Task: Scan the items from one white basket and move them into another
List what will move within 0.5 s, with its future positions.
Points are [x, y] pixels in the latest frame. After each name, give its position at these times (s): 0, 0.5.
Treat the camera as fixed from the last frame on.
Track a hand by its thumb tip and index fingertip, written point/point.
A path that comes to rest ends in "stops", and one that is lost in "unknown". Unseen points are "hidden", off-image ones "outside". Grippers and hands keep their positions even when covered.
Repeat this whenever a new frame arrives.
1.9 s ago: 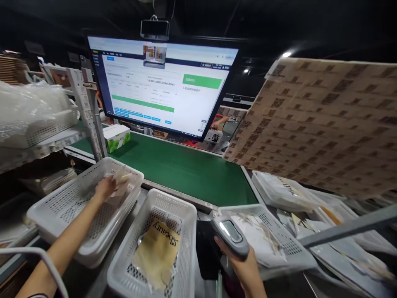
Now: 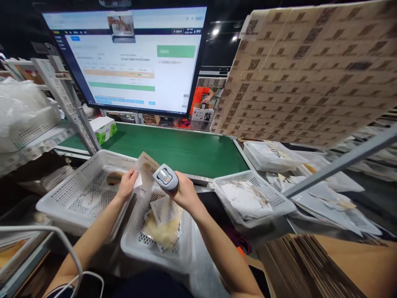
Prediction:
grey handheld barcode scanner: [166, 177] [174, 189]
flat beige packet: [146, 171] [153, 193]
left hand: [139, 170]/[140, 174] [129, 175]/[125, 174]
right hand: [165, 189]/[166, 179] [170, 196]/[171, 186]

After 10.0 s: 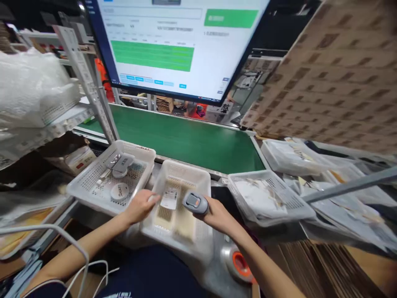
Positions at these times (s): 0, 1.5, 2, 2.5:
grey handheld barcode scanner: [195, 204] [342, 168] hidden [209, 198]
round white container: [120, 192] hidden hidden [143, 184]
right hand: [196, 214]/[192, 205] [310, 165]/[329, 164] outside [214, 210]/[212, 202]

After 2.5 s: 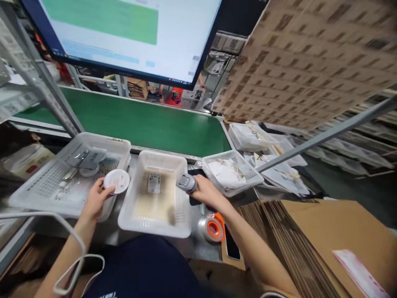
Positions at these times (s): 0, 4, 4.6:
grey handheld barcode scanner: [187, 183] [166, 183] [162, 185]
round white container: [117, 180] hidden [146, 173]
right hand: [191, 193]/[190, 186] [170, 194]/[169, 186] [166, 193]/[165, 188]

